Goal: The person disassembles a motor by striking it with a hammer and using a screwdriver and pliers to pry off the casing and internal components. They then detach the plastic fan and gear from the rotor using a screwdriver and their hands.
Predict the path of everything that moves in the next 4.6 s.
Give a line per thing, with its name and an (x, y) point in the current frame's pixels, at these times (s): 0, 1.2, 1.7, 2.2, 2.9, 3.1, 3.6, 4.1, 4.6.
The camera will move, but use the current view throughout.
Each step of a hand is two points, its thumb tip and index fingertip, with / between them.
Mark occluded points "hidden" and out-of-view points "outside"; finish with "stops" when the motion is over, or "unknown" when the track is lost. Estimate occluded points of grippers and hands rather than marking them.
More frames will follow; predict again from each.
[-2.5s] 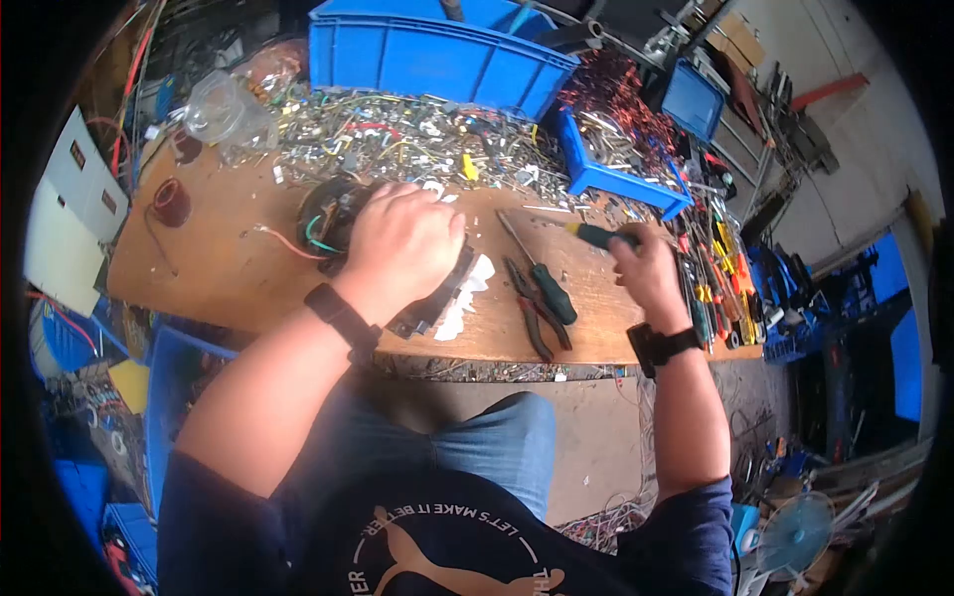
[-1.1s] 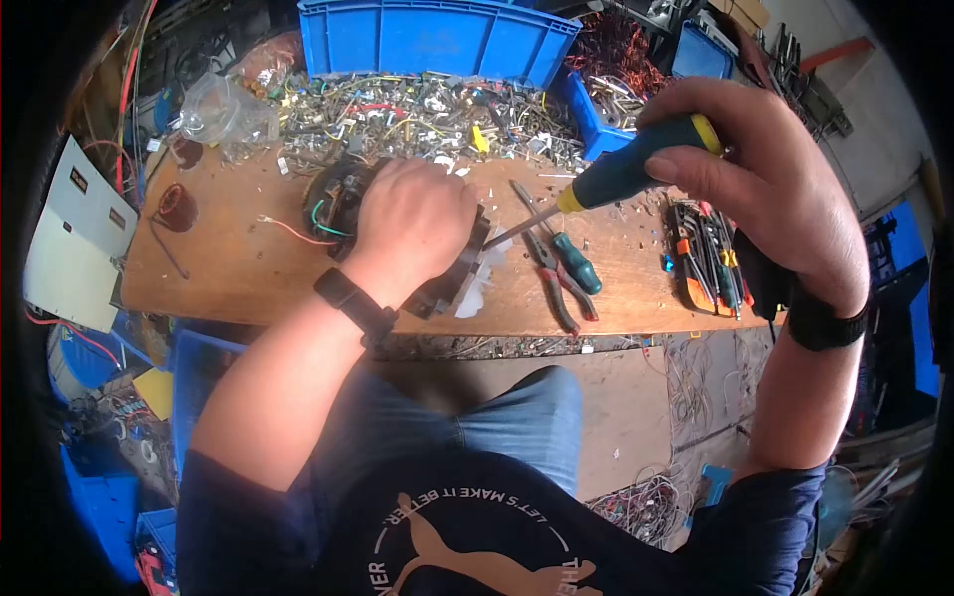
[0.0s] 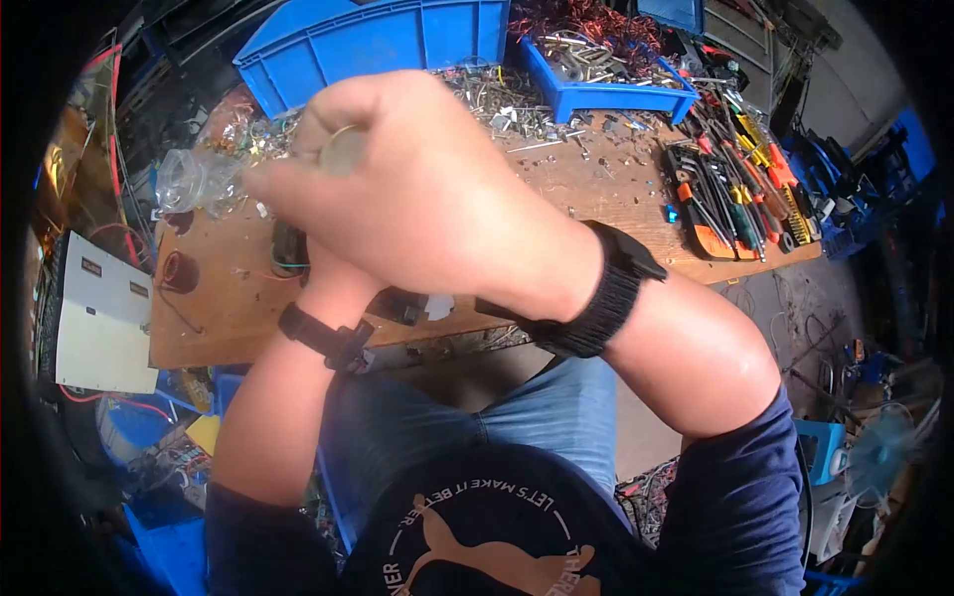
black electric motor with white fan and rusty gear: (391, 301) (380, 298) (351, 254) (354, 258) (347, 261) (352, 260) (361, 258) stops
large screwdriver with green and yellow handle: (343, 150) (350, 166) (319, 147) (321, 140) (353, 179) (354, 178) (372, 249) (335, 270) (358, 240)
left hand: (405, 183)/(400, 185) (404, 184)/(402, 181) (400, 188)/(398, 201) (391, 186)/(393, 191) (406, 186)/(396, 190) (409, 188)/(396, 197) (411, 203)/(400, 225) (401, 213)/(408, 220) (400, 206)/(402, 222)
right hand: (284, 182)/(331, 179) (263, 223)/(326, 209) (262, 177)/(306, 195) (264, 184)/(305, 194) (298, 212)/(331, 218) (303, 225)/(338, 228) (325, 162)/(373, 196) (299, 198)/(337, 226) (278, 54)/(379, 141)

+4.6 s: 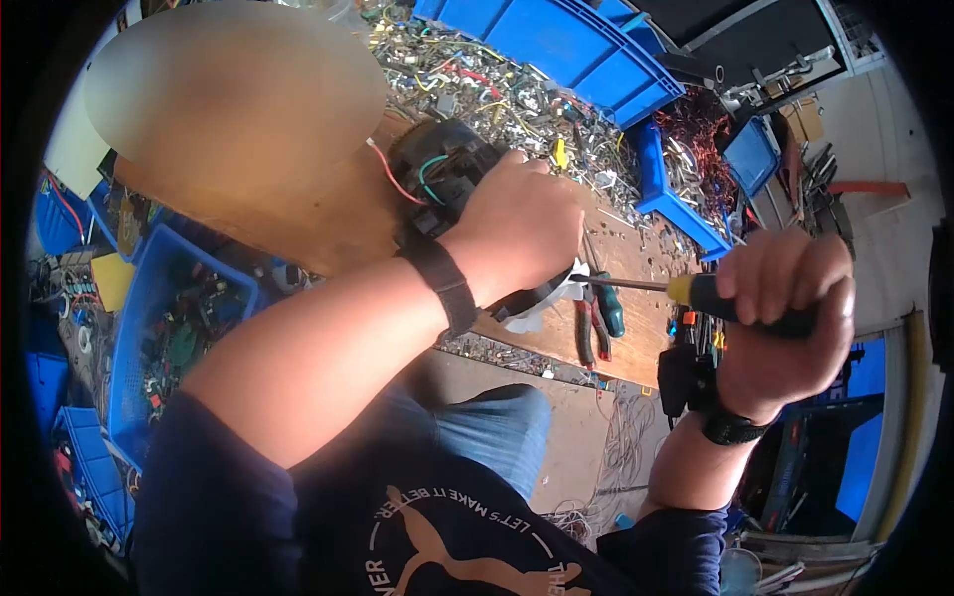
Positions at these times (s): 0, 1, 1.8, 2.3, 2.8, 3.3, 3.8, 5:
black electric motor with white fan and rusty gear: (484, 221) (539, 270) (511, 244) (502, 235) (477, 172) (492, 181) (512, 195) (503, 209)
large screwdriver with green and yellow handle: (693, 291) (687, 380) (554, 318) (561, 304) (588, 196) (609, 303) (611, 314) (590, 354)
left hand: (565, 216)/(546, 226) (588, 220)/(575, 201) (503, 158)/(492, 133) (487, 150)/(475, 126) (438, 96)/(417, 96) (467, 113)/(429, 97) (479, 110)/(443, 91) (412, 146)/(417, 177)
right hand: (854, 285)/(804, 304) (724, 380)/(727, 372) (546, 316)/(542, 300) (548, 300)/(541, 293) (573, 212)/(579, 211) (595, 219)/(587, 229) (599, 230)/(587, 239) (601, 242)/(579, 264)

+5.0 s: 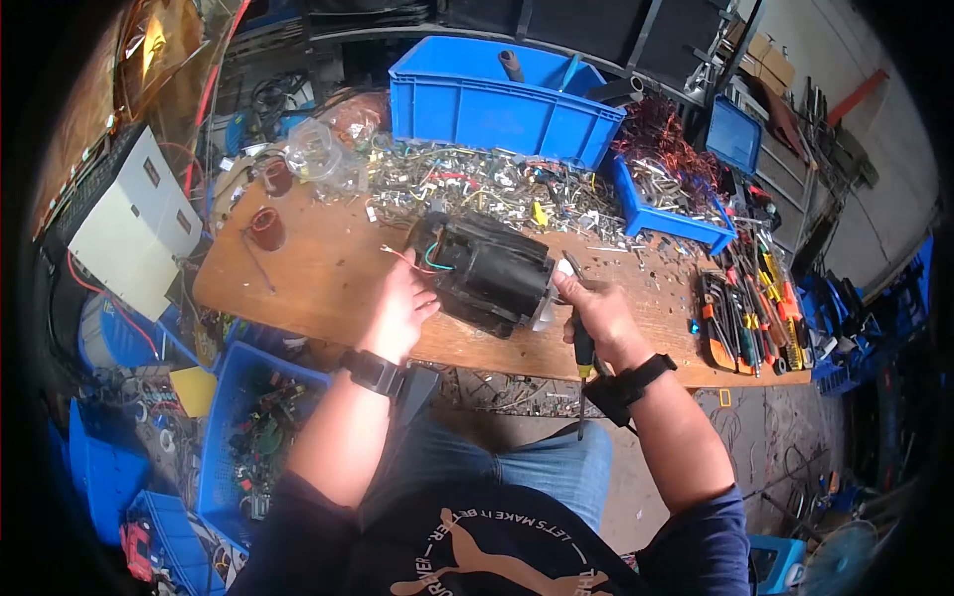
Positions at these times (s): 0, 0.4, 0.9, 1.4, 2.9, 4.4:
black electric motor with white fan and rusty gear: (486, 273) (482, 273) (484, 273) (448, 254) (534, 268) (547, 273)
large screwdriver with green and yellow handle: (584, 362) (588, 353) (578, 357) (527, 362) (545, 395) (729, 310)
left hand: (410, 248)/(427, 268) (417, 240)/(428, 265) (443, 243)/(434, 255) (418, 235)/(399, 227) (533, 318)/(487, 232) (552, 302)/(501, 207)
right hand: (557, 272)/(559, 296) (546, 266)/(561, 293) (534, 291)/(555, 271) (499, 302)/(525, 272) (537, 330)/(576, 279) (798, 330)/(802, 322)

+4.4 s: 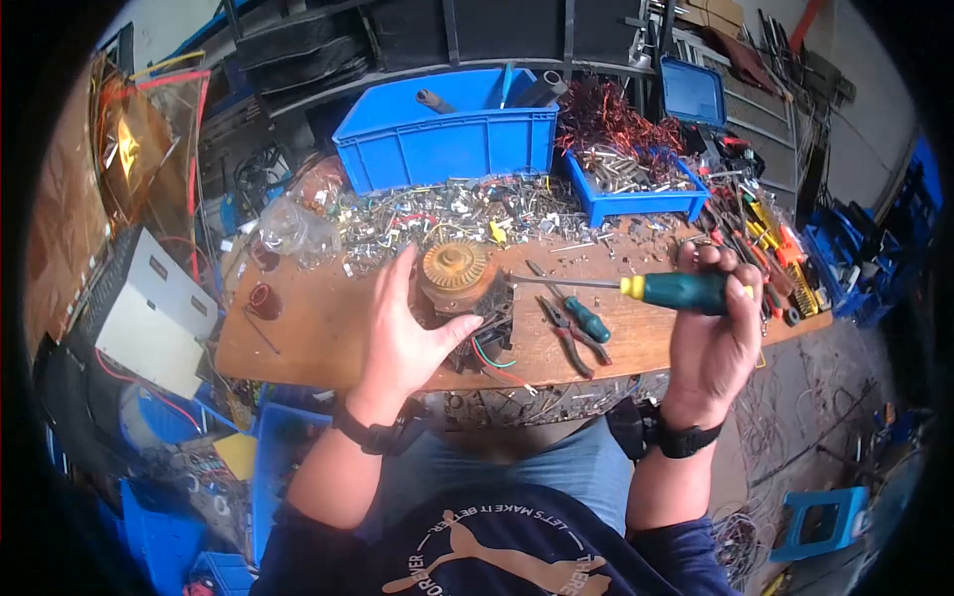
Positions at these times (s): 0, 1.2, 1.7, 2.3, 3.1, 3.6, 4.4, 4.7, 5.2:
black electric motor with white fan and rusty gear: (465, 295) (471, 297) (474, 301) (472, 300) (460, 293) (446, 282) (413, 272) (448, 296) (462, 295)
large screwdriver with green and yellow handle: (644, 288) (604, 305) (621, 317) (588, 334) (573, 329) (543, 311) (571, 274) (598, 298) (641, 308)
left hand: (475, 320)/(411, 248) (481, 310)/(423, 247) (475, 306)/(424, 249) (461, 303)/(424, 253) (454, 295)/(419, 243) (437, 277)/(412, 242) (421, 270)/(393, 242) (440, 284)/(404, 241) (455, 307)/(413, 232)
right hand: (738, 289)/(744, 277) (657, 300)/(640, 296) (619, 355)/(627, 316) (590, 373)/(602, 344) (578, 363)/(590, 343) (561, 350)/(579, 333) (594, 314)/(606, 295) (592, 321)/(603, 308) (606, 311)/(617, 307)

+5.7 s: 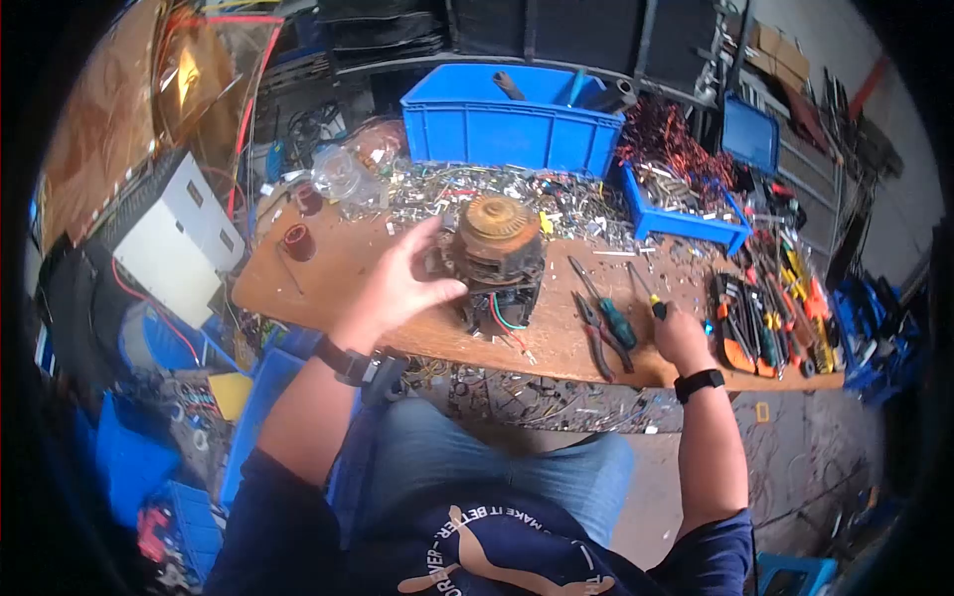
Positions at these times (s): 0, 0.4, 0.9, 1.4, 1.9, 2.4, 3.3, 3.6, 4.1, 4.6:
black electric motor with white fan and rusty gear: (496, 262) (495, 256) (483, 265) (475, 260) (473, 267) (496, 261) (546, 267) (541, 270) (538, 277) (521, 272)
left hand: (462, 288)/(436, 220) (477, 304)/(440, 226) (465, 294)/(455, 267) (473, 299)/(447, 267) (461, 315)/(445, 282) (467, 288)/(449, 241) (500, 235)/(497, 222) (504, 244)/(502, 247) (496, 244)/(486, 240) (488, 293)/(476, 244)
right hand: (658, 319)/(669, 316) (606, 288)/(627, 251) (475, 271)/(500, 185) (479, 268)/(503, 192) (487, 285)/(487, 200) (524, 267)/(534, 193) (600, 248)/(603, 236) (593, 262)/(601, 231) (589, 281)/(604, 224) (569, 277)/(576, 209)

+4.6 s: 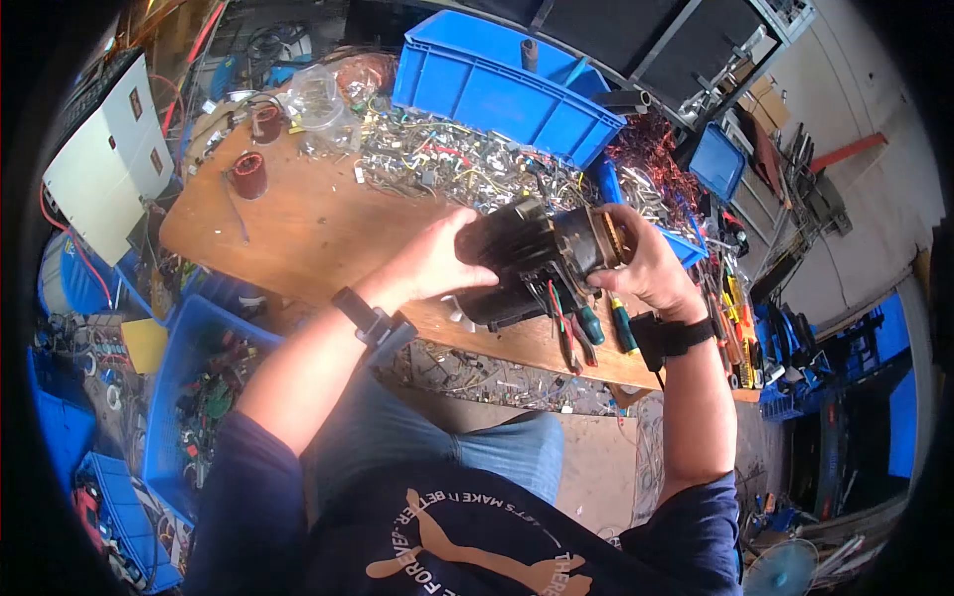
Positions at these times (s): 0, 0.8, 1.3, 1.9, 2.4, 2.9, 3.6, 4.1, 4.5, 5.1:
black electric motor with white fan and rusty gear: (534, 262) (473, 260) (484, 270) (475, 257) (439, 229) (431, 226) (418, 229) (428, 225) (418, 224) (410, 226)
left hand: (492, 277)/(481, 219) (450, 306)/(418, 256) (449, 298)/(429, 243) (434, 285)/(409, 228) (404, 225)/(383, 207) (384, 213)/(376, 231) (373, 217)/(372, 243) (374, 213)/(369, 250) (370, 226)/(372, 265) (373, 250)/(380, 275)
right hand: (591, 281)/(600, 211) (518, 280)/(488, 187) (521, 293)/(508, 173) (468, 321)/(530, 246) (439, 248)/(488, 193) (428, 232)/(466, 186) (427, 224)/(453, 210) (436, 206)/(452, 198) (424, 200)/(444, 195) (404, 187)/(431, 195)

